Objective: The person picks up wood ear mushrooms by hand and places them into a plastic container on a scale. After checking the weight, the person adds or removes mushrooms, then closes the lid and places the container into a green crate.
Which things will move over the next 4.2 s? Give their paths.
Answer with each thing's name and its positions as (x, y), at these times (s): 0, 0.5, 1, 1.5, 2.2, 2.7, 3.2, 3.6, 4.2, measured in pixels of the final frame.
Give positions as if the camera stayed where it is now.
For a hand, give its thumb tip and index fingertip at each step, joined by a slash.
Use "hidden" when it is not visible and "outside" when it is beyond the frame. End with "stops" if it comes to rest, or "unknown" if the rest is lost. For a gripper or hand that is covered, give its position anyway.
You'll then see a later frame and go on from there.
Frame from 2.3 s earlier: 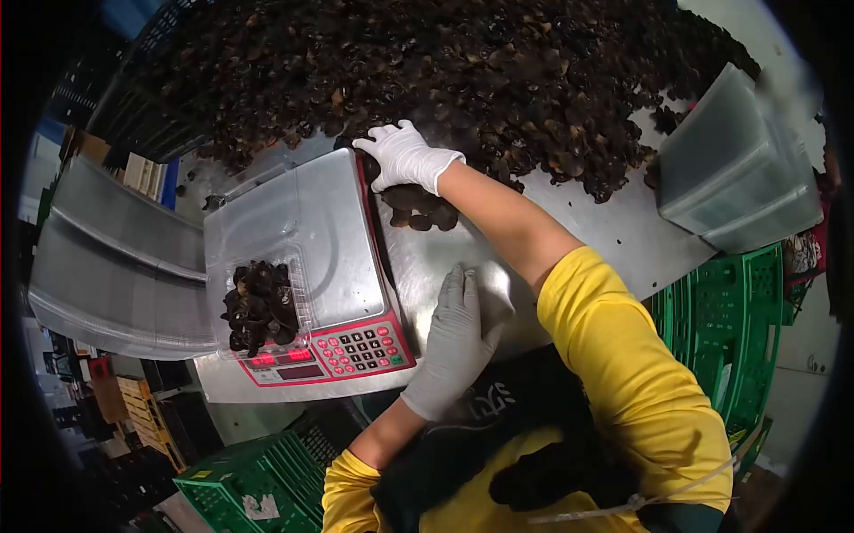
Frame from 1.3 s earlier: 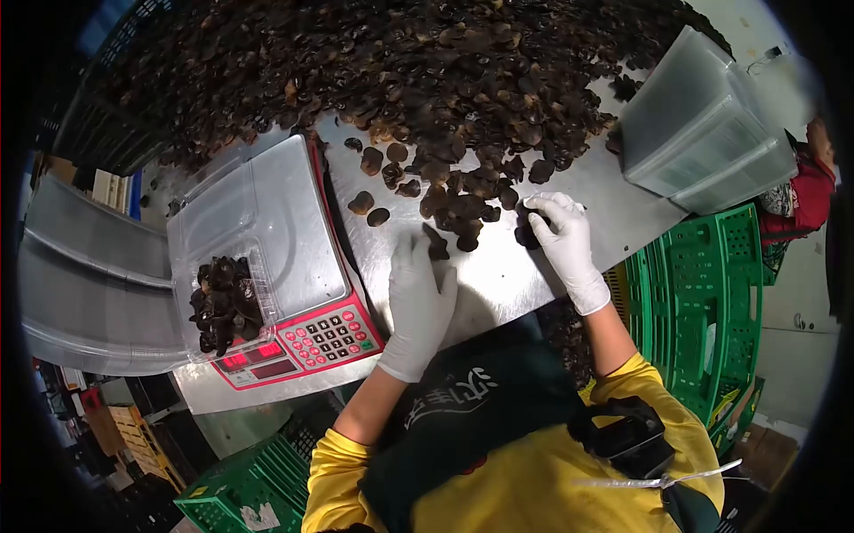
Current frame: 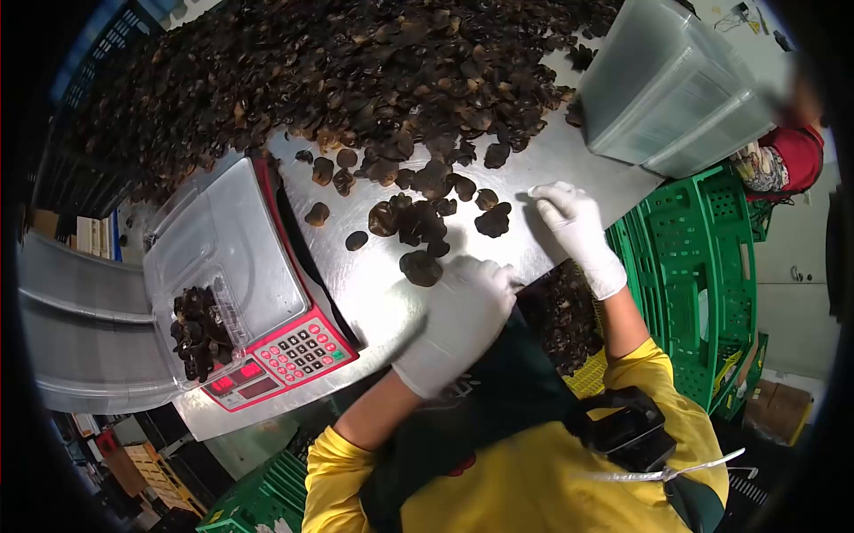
handful of wood ear mushrooms: (411, 227) (407, 220) (393, 222) (379, 225) (394, 256) (417, 250) (426, 237) (439, 222) (189, 329)
small clump of black wood ear mushrooms: (492, 221) (492, 221) (492, 221) (492, 221) (492, 221) (492, 221) (492, 221) (480, 240) (273, 283)
dark wood ear mushroom: hidden hidden hidden hidden (473, 195) (473, 195) (517, 188) hidden hidden
left hand: (500, 287)/(501, 274) (433, 266)/(428, 237) (402, 249)/(401, 231) (365, 223)/(357, 220) (391, 272)/(369, 239) (428, 281)/(402, 209) (428, 250)/(419, 232) (432, 243)/(425, 227) (190, 342)/(171, 326)
right hand: (542, 206)/(536, 194) (485, 199)/(492, 192) (497, 211)/(498, 197) (440, 202)/(440, 193) (447, 257)/(452, 242) (511, 228)/(516, 191) (511, 197)/(512, 185) (493, 243)/(480, 217) (317, 275)/(283, 247)

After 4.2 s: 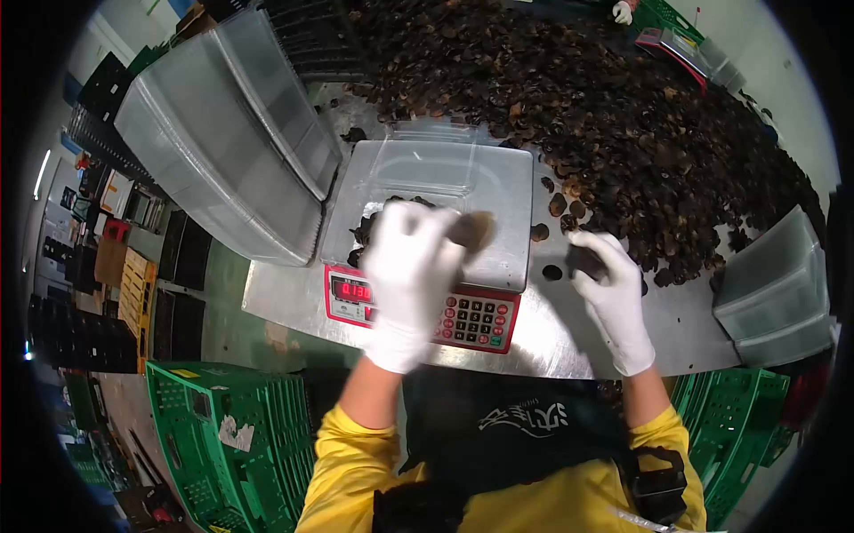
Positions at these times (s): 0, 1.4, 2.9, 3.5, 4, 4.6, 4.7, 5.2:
clear plastic clamshell container: (407, 200) (407, 200) (407, 200) (407, 200) (407, 200) (418, 205) (418, 223) (421, 229)
handful of wood ear mushrooms: (464, 233) (409, 234) (409, 234) (409, 234) (409, 234) (409, 234) (409, 234) (411, 245)
brown wood ear mushroom: (539, 232) hidden (540, 230) (555, 218) hidden hidden hidden hidden
left hand: (443, 242)/(449, 218) (349, 227)/(337, 194) (365, 242)/(351, 208) (350, 230)/(345, 205) (379, 233)/(376, 210) (343, 124)/(377, 128) (343, 160)/(375, 168) (380, 270)/(380, 249)
right hand: (577, 276)/(573, 242) (504, 252)/(493, 233) (542, 236)/(542, 227) (551, 225)/(544, 208) (466, 227)/(451, 191) (504, 270)/(487, 254) (513, 261)/(489, 254) (497, 271)/(495, 255)

